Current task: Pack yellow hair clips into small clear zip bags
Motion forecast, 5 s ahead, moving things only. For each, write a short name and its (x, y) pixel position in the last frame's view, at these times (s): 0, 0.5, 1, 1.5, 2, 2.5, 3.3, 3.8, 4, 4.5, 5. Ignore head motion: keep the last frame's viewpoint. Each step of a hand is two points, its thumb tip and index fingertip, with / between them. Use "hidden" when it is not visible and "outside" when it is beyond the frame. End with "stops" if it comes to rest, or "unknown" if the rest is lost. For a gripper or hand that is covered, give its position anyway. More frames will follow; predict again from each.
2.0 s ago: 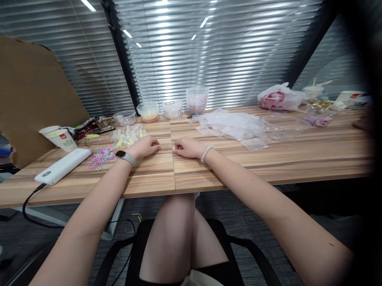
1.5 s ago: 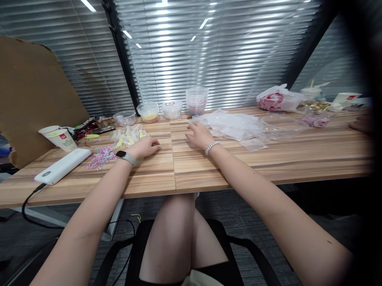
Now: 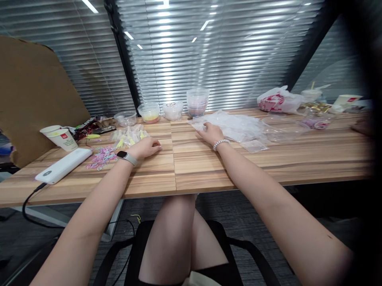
small clear zip bag: (199, 126) (167, 134) (168, 136) (169, 138) (170, 140) (172, 142) (172, 142) (168, 140) (171, 141) (176, 142) (214, 127)
left hand: (162, 147)/(160, 148) (166, 142)/(167, 130) (172, 145)/(171, 125) (173, 144)/(171, 126) (175, 145)/(174, 133) (176, 146)/(176, 136) (176, 150)/(176, 134) (172, 145)/(170, 131) (173, 148)/(171, 136) (176, 151)/(177, 134) (172, 149)/(172, 137)
right hand: (198, 131)/(205, 125) (174, 144)/(171, 128) (171, 151)/(174, 120) (172, 150)/(172, 123) (172, 150)/(169, 137) (171, 155)/(170, 139) (172, 154)/(172, 141) (172, 156)/(171, 142) (172, 155)/(173, 145) (174, 142)/(174, 135) (216, 124)/(215, 122)

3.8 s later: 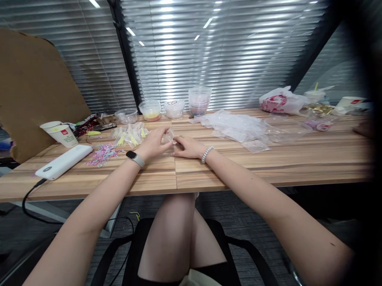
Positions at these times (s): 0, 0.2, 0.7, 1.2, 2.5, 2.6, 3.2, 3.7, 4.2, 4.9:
small clear zip bag: (169, 138) (172, 139) (177, 141) (216, 126) hidden hidden hidden hidden hidden hidden
left hand: (173, 143)/(172, 129) (174, 146)/(173, 134) (177, 150)/(179, 133) (173, 148)/(174, 135) (168, 146)/(158, 151) stops
right hand: (173, 155)/(172, 141) (173, 153)/(174, 143) (175, 140)/(176, 133) (218, 124)/(217, 121) (193, 137)/(198, 140) (192, 138)/(199, 141) (189, 140)/(199, 141) (188, 140)/(198, 141) (186, 142)/(198, 141) (184, 143)/(189, 150)

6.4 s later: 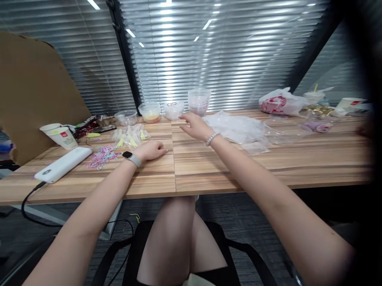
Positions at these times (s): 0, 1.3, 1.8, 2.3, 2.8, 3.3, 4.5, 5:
left hand: (169, 151)/(162, 154) (170, 152)/(166, 153) (171, 153)/(165, 154) (171, 150)/(170, 151) stops
right hand: (183, 128)/(180, 120) (168, 155)/(170, 151) (167, 154)/(169, 151) (169, 150)/(169, 149) (173, 147)/(172, 148) (172, 147)/(174, 148) (174, 145)/(177, 145) (174, 153)/(176, 147)

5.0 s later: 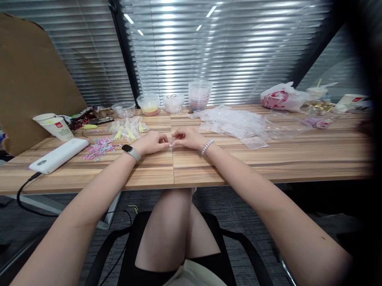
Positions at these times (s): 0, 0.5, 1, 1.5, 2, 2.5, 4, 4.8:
right hand: (172, 145)/(174, 139) (171, 146)/(176, 142) (171, 146)/(174, 142) (170, 147)/(173, 141) (170, 152)/(175, 142) (171, 146)/(175, 142) (172, 145)/(175, 143) (168, 152)/(171, 145)

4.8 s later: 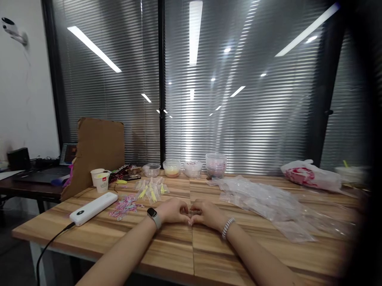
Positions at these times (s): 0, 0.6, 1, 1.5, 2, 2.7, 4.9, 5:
small clear zip bag: hidden hidden hidden (227, 197) (217, 189) (196, 197) (199, 204) (199, 201)
yellow hair clip: hidden hidden hidden hidden (327, 216) (327, 216) (292, 174) (281, 171)
left hand: (193, 225)/(188, 215) (191, 214)/(187, 213) (190, 213)/(187, 213) (190, 212)/(187, 213) (189, 207)/(190, 200) (195, 212)/(197, 192) (200, 213)/(201, 195) (202, 207)/(202, 190)
right hand: (189, 223)/(192, 214) (192, 212)/(194, 210) (220, 198)/(223, 190) (226, 203)/(232, 195) (220, 193)/(222, 189) (192, 203)/(193, 187) (292, 180)/(296, 181) (278, 176)/(281, 171)

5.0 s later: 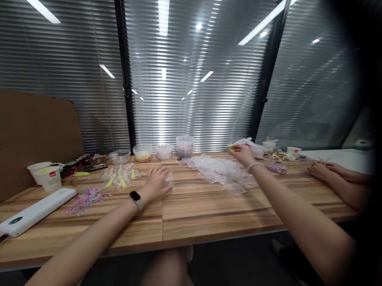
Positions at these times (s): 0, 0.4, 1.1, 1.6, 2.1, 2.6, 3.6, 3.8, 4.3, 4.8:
small clear zip bag: (169, 180) (170, 178) (167, 175) (167, 175) (167, 176) (166, 178) (148, 168) (144, 170) (135, 173) (135, 173)
yellow hair clip: (232, 147) (184, 159) (171, 174) (171, 174) (167, 177) (166, 178) (148, 168) (143, 170) (135, 174) (135, 174)
left hand: (171, 184)/(171, 170) (173, 183)/(170, 171) (171, 180)/(168, 168) (170, 181)/(169, 170) (172, 181)/(169, 169) (172, 181)/(168, 170) (154, 169)/(144, 172) unknown
right hand: (230, 151)/(232, 148) (180, 162)/(183, 156) (172, 175)/(174, 174) (173, 174)/(174, 168) (172, 174)/(171, 167) (170, 175)/(170, 173) (171, 181)/(169, 172) (170, 186)/(168, 179) (169, 189)/(166, 181) (168, 190)/(166, 180)

